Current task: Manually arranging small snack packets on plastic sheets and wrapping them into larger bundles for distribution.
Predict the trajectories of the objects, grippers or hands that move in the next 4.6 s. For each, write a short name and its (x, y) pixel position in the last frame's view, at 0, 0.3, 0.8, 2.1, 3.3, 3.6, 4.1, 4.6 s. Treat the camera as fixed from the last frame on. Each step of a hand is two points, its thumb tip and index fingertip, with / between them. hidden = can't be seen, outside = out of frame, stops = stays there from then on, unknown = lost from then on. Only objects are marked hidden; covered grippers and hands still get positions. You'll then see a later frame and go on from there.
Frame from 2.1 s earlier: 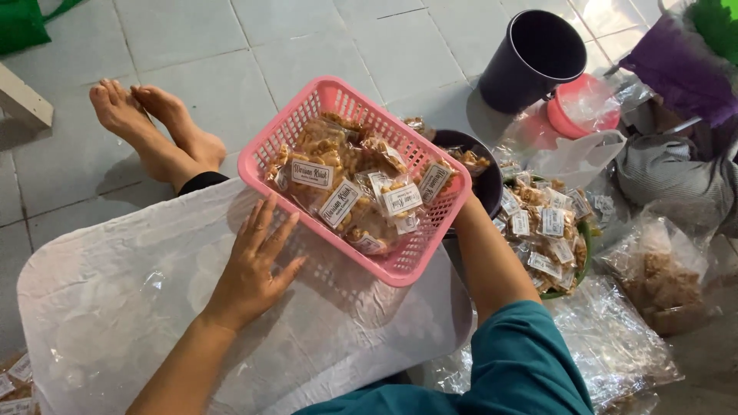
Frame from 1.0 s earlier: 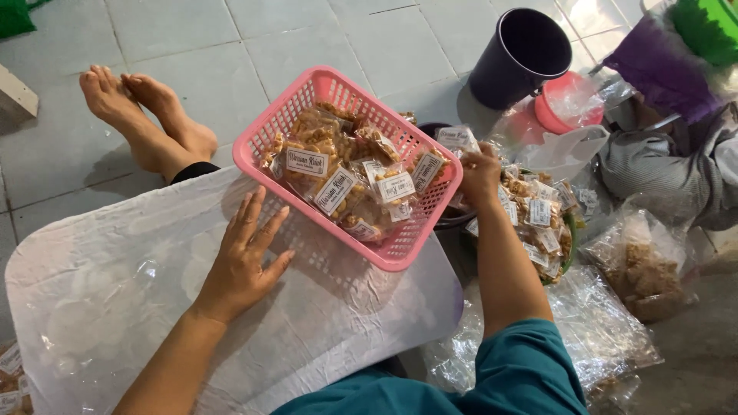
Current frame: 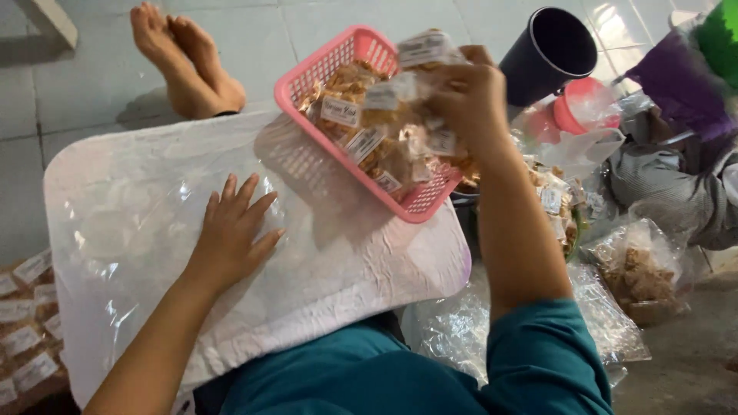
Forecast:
handful of snack packets: (415, 92) (363, 84) (367, 107) hidden hidden hidden hidden hidden
large clear plastic bag: (179, 242) (179, 242) (179, 242) (209, 245) (199, 231) (205, 235) (176, 199) (158, 237)
left hand: (278, 238)/(272, 196) (281, 249)/(262, 209) (270, 273)/(251, 226) (154, 227)/(103, 191) (191, 198)/(188, 161) (112, 200)/(117, 157) outside/(3, 142) outside
right hand: (431, 96)/(435, 76) (374, 104)/(386, 78) (329, 256)/(317, 229) (307, 313)/(305, 256) (306, 200)/(295, 188) (274, 172)/(281, 131) (284, 138)/(276, 134) (307, 240)/(308, 248)

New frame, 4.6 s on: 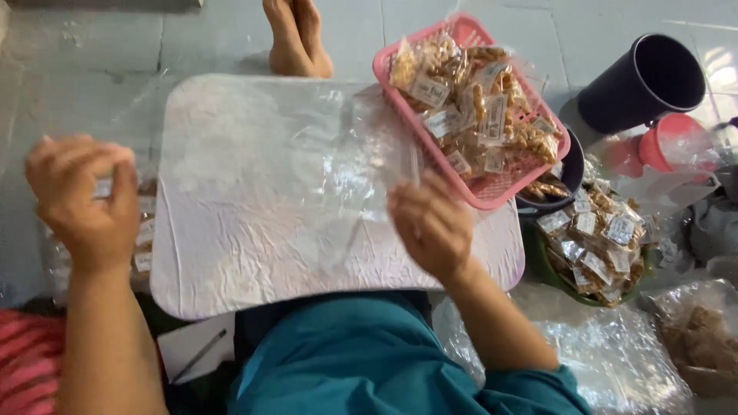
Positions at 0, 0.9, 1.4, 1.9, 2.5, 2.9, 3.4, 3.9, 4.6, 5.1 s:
large clear plastic bag: (265, 173) (289, 195) (292, 187) (277, 188) stops
small labeled snack packet: (405, 66) (405, 66) (405, 66) (405, 66) (401, 70) (370, 197) (353, 209) (353, 209) (352, 226) (355, 238)
left hand: (129, 151)/(123, 165) (360, 222)/(341, 183) (357, 228)/(345, 191) (361, 251)/(350, 203) (346, 231)/(334, 185) (386, 262)/(341, 193) (355, 228)/(350, 208) (353, 234)/(344, 219) (347, 232)/(337, 230) (350, 238)/(338, 222)
right hand: (391, 202)/(392, 209) (362, 248)/(363, 225) (367, 245)/(370, 219) (449, 131)/(455, 112) (403, 93)/(409, 76) (381, 205)/(396, 163) (359, 228)/(373, 200) (354, 239)/(366, 205) (361, 237)/(369, 197) (359, 234)/(366, 197)

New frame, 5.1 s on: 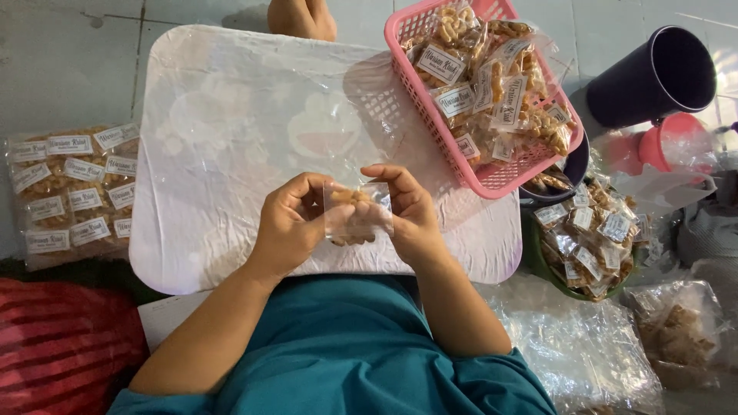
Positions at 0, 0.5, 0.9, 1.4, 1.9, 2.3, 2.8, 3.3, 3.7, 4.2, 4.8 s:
small labeled snack packet: (355, 211) (353, 217) (350, 214) (351, 202) (340, 202) (337, 200) (370, 203) (366, 212) (365, 220) (375, 218) (388, 241)
left hand: (350, 210)/(338, 193) (349, 212)/(339, 184) (347, 211)/(335, 173) (351, 218)/(332, 169) (352, 215)/(339, 172) (336, 209)/(333, 160) (359, 222)/(358, 195) (358, 216)/(359, 206) (360, 219)/(355, 217) (370, 227)/(357, 184) (372, 228)/(375, 196)
right hand: (359, 207)/(369, 169) (357, 208)/(365, 176) (357, 205)/(364, 169) (358, 205)/(370, 168) (350, 209)/(347, 191) (338, 240)/(339, 213) (392, 194)/(390, 172) (384, 200)/(385, 186) (404, 189)/(387, 177) (391, 215)/(405, 203) (404, 253)/(398, 247)

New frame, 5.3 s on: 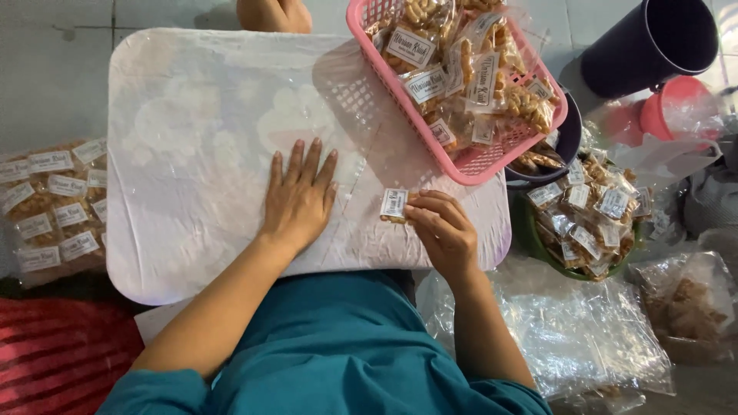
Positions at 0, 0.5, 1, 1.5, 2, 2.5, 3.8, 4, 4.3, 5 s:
large clear plastic bag: (254, 156) (261, 162) (258, 161) (251, 167) (242, 166) (254, 173) (250, 175) (249, 173) stops
small labeled snack packet: (395, 206) (358, 194) (343, 187) (309, 161) (311, 163) (312, 164) (237, 107) (225, 89) (233, 75) (276, 58)
left hand: (333, 182)/(333, 153) (338, 191)/(346, 162) (342, 197)/(352, 169) (346, 192)/(355, 163) (355, 206)/(354, 170) (364, 256)/(364, 233) (374, 292)/(373, 244) (376, 294)/(375, 246) (375, 300)/(371, 259) (365, 312)/(360, 290)
right hand: (405, 214)/(403, 208) (370, 205)/(362, 205) (353, 208)/(347, 206) (331, 207)/(334, 202) (340, 208)/(328, 197) (344, 197)/(328, 178) (264, 165)/(255, 122) (249, 148)/(242, 105) (240, 135)/(246, 96) (268, 118)/(279, 74)

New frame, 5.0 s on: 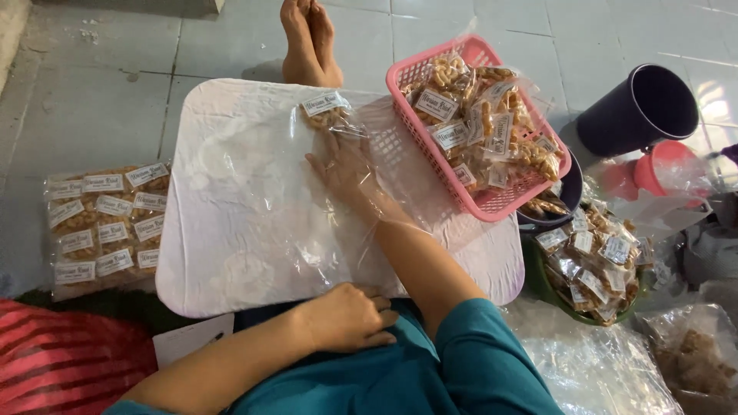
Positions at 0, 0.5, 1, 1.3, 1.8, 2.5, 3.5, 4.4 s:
large clear plastic bag: (300, 202) (301, 203) (307, 201) (316, 200) stops
small labeled snack packet: (495, 131) (495, 131) (495, 131) (495, 131) (497, 120) (384, 207) (368, 197) (369, 208)
left hand: (392, 339)/(385, 318) (336, 150)/(321, 119) (335, 165)/(317, 133) (347, 178)/(330, 137) (365, 177)/(351, 138) (368, 192)/(370, 193) (359, 213)/(359, 190) (373, 230)/(368, 197)
right hand: (308, 158)/(320, 122) (310, 165)/(303, 131) (365, 238)/(363, 207) (445, 224)/(437, 201) (496, 139)/(519, 119) (408, 207)/(431, 164) (384, 213)/(397, 182) (383, 221)/(399, 190)

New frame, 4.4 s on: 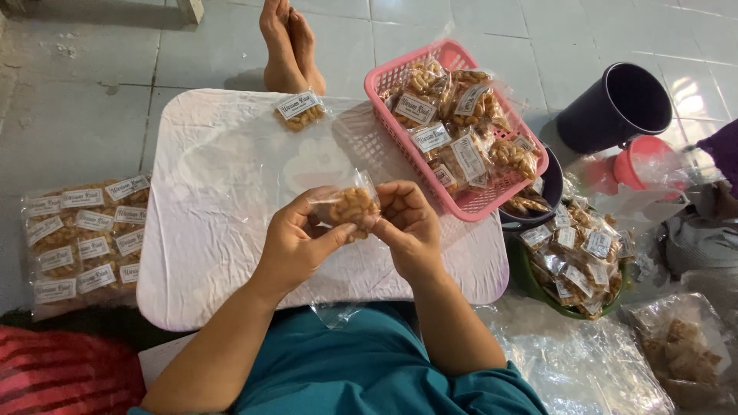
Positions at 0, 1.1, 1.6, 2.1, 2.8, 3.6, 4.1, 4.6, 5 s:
large clear plastic bag: (291, 194) (291, 194) (291, 194) (291, 194) (284, 180) (279, 186) (267, 189) (266, 186) (266, 182)
small labeled snack packet: (349, 207) (356, 196) (359, 202) (362, 254) (409, 253) (372, 232) (303, 194) (266, 152) (253, 138)
left hand: (355, 229)/(348, 196) (335, 214)/(326, 199) (344, 218)/(333, 197) (351, 253)/(357, 202) (371, 266)/(369, 228) (363, 240)/(371, 217) (368, 239)/(375, 213) stops
right hand: (365, 220)/(381, 189) (367, 220)/(361, 217) (372, 215)/(388, 208) (380, 248)/(376, 235) (423, 258)/(419, 255) (364, 274)/(361, 254) (320, 240)/(316, 216) (276, 204)/(266, 163) (263, 191)/(256, 148)

